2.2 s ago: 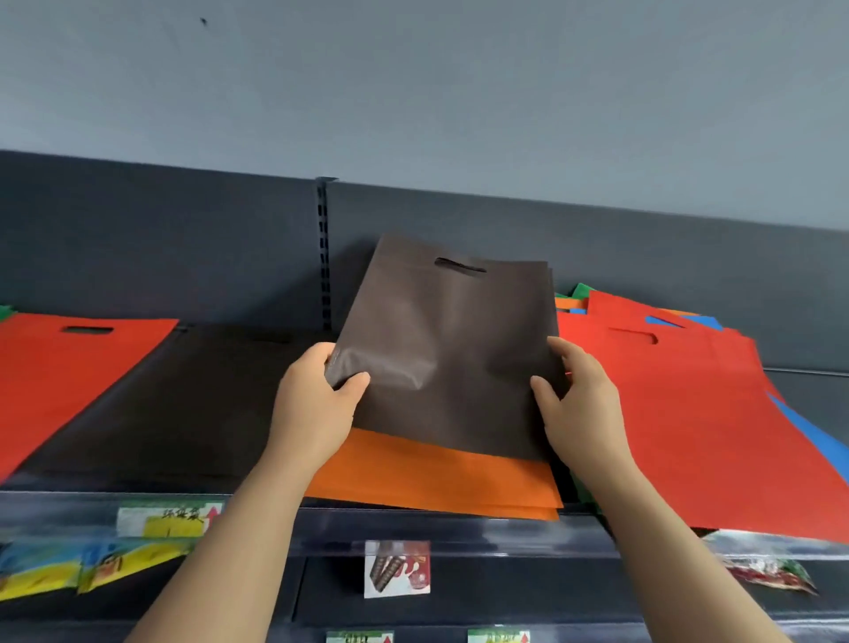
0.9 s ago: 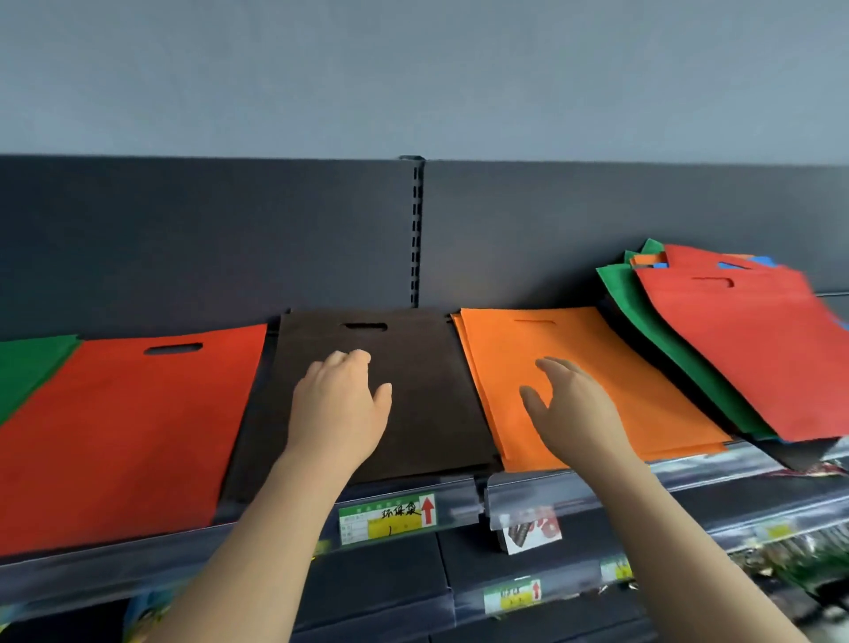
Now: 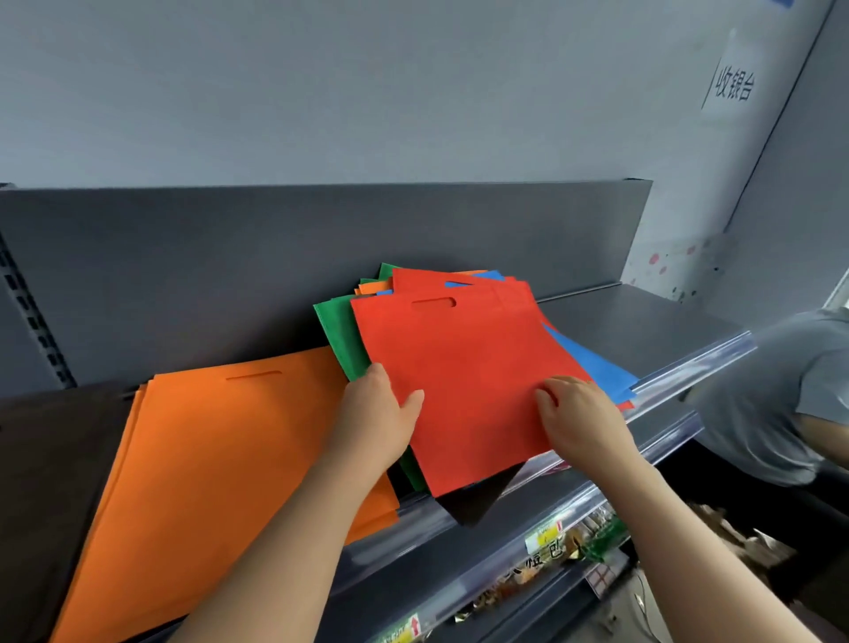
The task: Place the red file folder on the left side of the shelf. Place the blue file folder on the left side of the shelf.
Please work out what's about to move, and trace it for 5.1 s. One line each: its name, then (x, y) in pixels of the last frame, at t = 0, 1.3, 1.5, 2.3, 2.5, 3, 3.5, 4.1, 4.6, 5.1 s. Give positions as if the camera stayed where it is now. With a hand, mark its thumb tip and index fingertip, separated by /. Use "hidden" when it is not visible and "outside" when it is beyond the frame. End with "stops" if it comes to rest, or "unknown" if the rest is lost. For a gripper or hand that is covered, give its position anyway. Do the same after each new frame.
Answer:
red flat handle bag: (458, 384) (415, 383) (371, 376) outside outside outside outside outside stops
left hand: (419, 387)/(391, 376) (348, 405)/(333, 386) (288, 413)/(270, 400) outside outside unknown
right hand: (545, 390)/(552, 416) (507, 379)/(515, 335) (468, 381)/(471, 335) outside outside outside outside outside (252, 566)/(296, 499) (413, 452)/(434, 415)

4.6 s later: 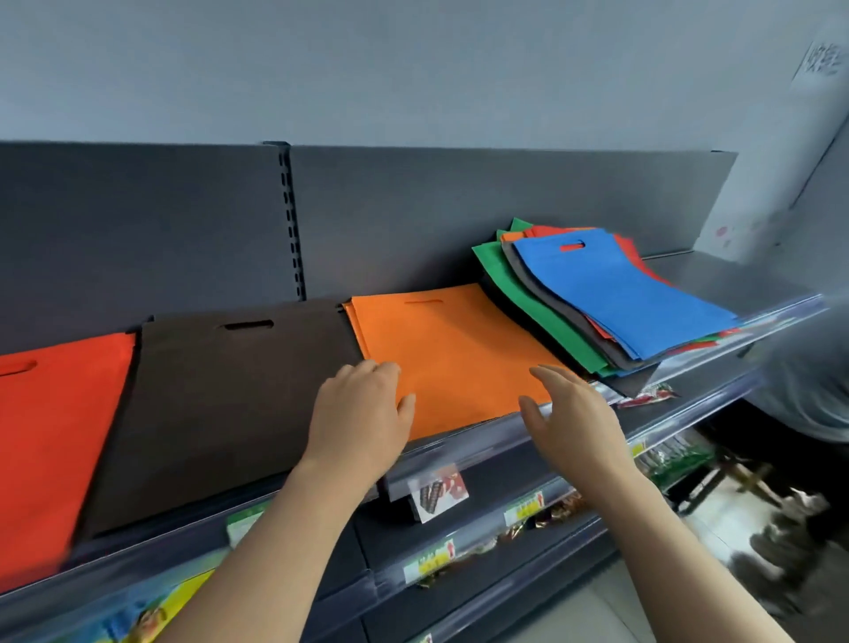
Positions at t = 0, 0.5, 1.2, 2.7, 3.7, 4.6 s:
blue flat handle bag: (613, 294) (613, 294) (594, 298) (599, 312) (486, 354) outside
left hand: (415, 381)/(402, 369) (510, 326)/(497, 321) (590, 303)/(561, 311) (554, 312)/(542, 295) (421, 344)/(414, 316) outside
right hand: (522, 392)/(533, 361) (593, 344)/(601, 323) (657, 314)/(655, 328) (660, 307)/(658, 281) (569, 345)/(560, 324) (168, 382)/(141, 359)

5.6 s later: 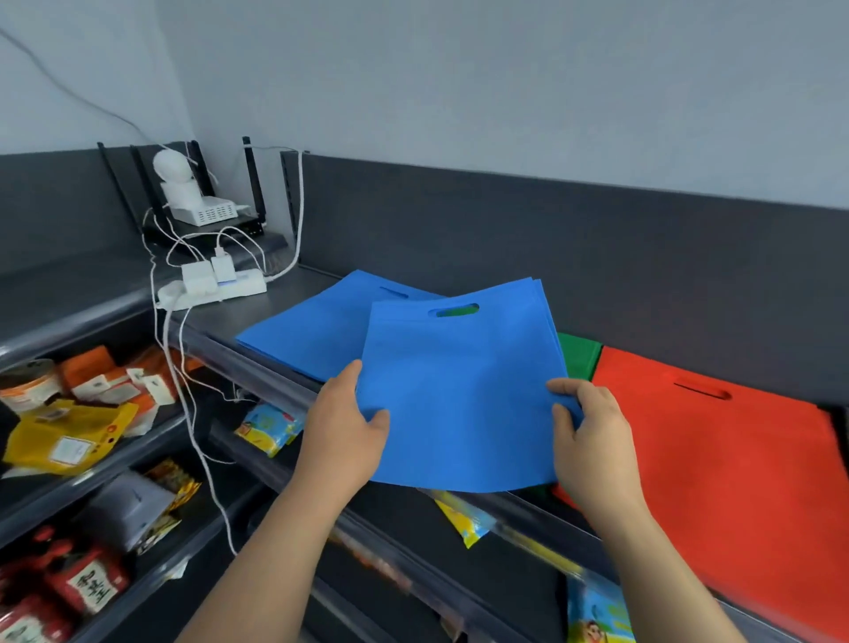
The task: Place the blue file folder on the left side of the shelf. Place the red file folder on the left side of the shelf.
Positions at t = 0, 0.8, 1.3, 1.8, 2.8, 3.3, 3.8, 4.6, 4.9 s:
blue flat handle bag: (462, 391) (388, 337) (346, 318) (332, 322) (424, 330) stops
left hand: (383, 405)/(372, 360) (326, 349)/(312, 311) (295, 314)/(295, 279) (285, 317)/(292, 291) (405, 346)/(425, 322) (677, 487)/(694, 445) outside outside unknown
right hand: (565, 405)/(551, 381) (465, 340)/(460, 324) (402, 335)/(410, 316) (373, 350)/(387, 358) (483, 401)/(518, 383) outside outside unknown

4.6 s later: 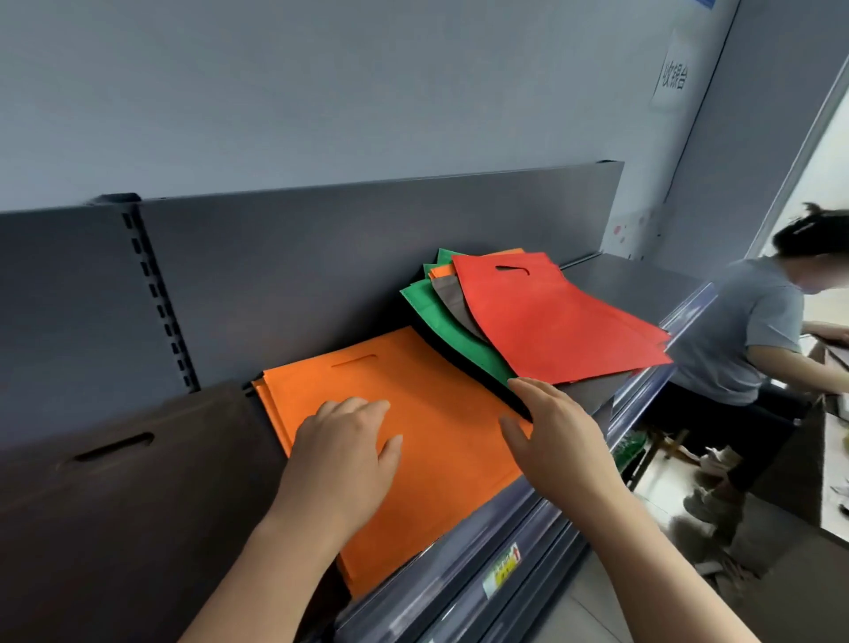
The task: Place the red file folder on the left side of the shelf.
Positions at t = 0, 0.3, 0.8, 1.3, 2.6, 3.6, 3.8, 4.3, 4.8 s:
red flat handle bag: (550, 318) (550, 318) (530, 332) (530, 337) (494, 354) outside outside outside outside
left hand: (403, 421)/(393, 386) (480, 371)/(464, 358) (506, 347)/(456, 317) (502, 353)/(481, 336) (456, 373)/(453, 366) outside outside unknown
right hand: (501, 409)/(507, 371) (584, 351)/(585, 337) (601, 342)/(595, 333) (606, 342)/(599, 317) (576, 338)/(564, 309) (202, 573)/(188, 506) outside/(28, 580) outside outside

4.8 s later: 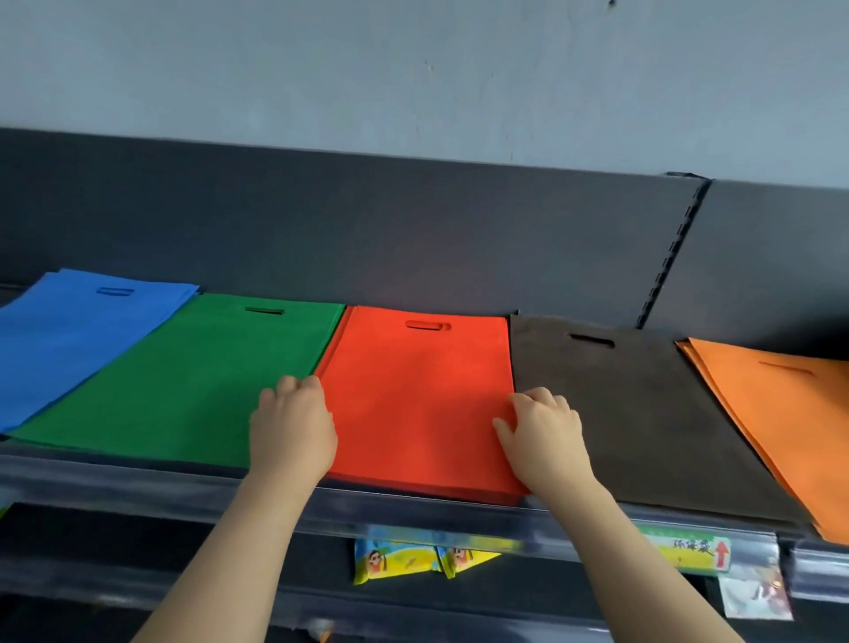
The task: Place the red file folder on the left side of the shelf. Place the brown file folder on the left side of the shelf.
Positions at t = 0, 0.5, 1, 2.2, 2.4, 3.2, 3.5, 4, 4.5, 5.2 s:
red flat handle bag: (418, 398) (395, 385) stops
brown flat handle bag: outside outside outside outside outside outside outside (802, 428) (618, 418) (566, 398)
left hand: (326, 403)/(313, 385) (488, 392)/(484, 369) (776, 423)/(753, 386) outside outside outside outside outside/(847, 392) (613, 407)/(594, 379) (626, 405)/(594, 373)
right hand: (499, 412)/(508, 403) (631, 424)/(639, 397) outside outside outside outside outside outside (786, 443)/(790, 421) (818, 436)/(811, 415)

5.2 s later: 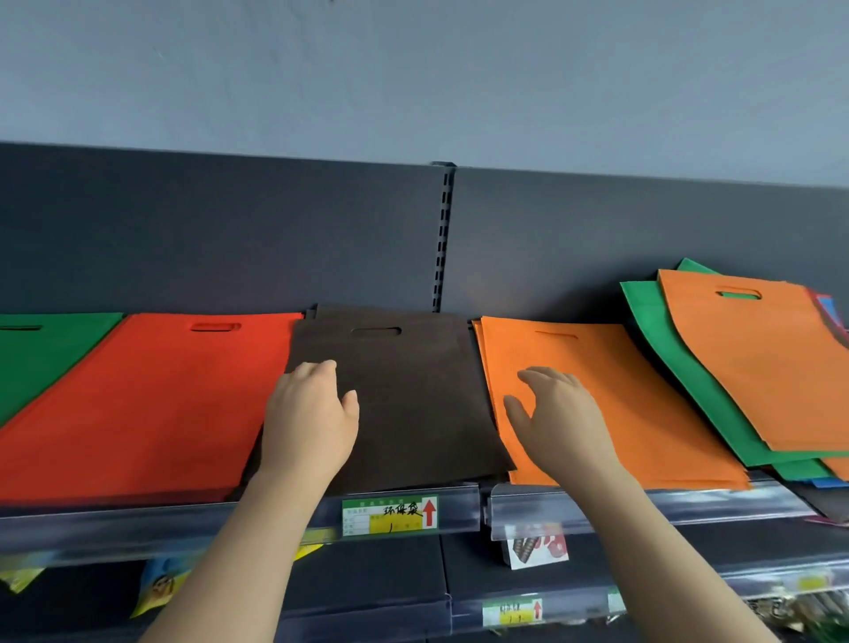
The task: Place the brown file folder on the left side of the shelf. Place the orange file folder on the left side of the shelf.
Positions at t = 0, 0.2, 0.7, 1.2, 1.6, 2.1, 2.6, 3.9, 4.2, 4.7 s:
orange flat handle bag: (763, 361) (763, 361) (763, 361) (743, 361) (732, 362) (755, 370) (743, 376) (573, 391) (585, 394) (597, 398)
left hand: (350, 385)/(329, 357) (455, 374)/(438, 345) (749, 383)/(716, 377) (721, 380)/(706, 365) (724, 377)/(691, 373) (748, 390)/(750, 382) (708, 385)/(703, 372) (520, 410)/(510, 401) (536, 402)/(503, 375) (743, 390)/(687, 360)
right hand: (510, 391)/(519, 373) (609, 390)/(617, 366) outside outside outside outside outside (664, 439)/(670, 450) (680, 428)/(686, 447) outside

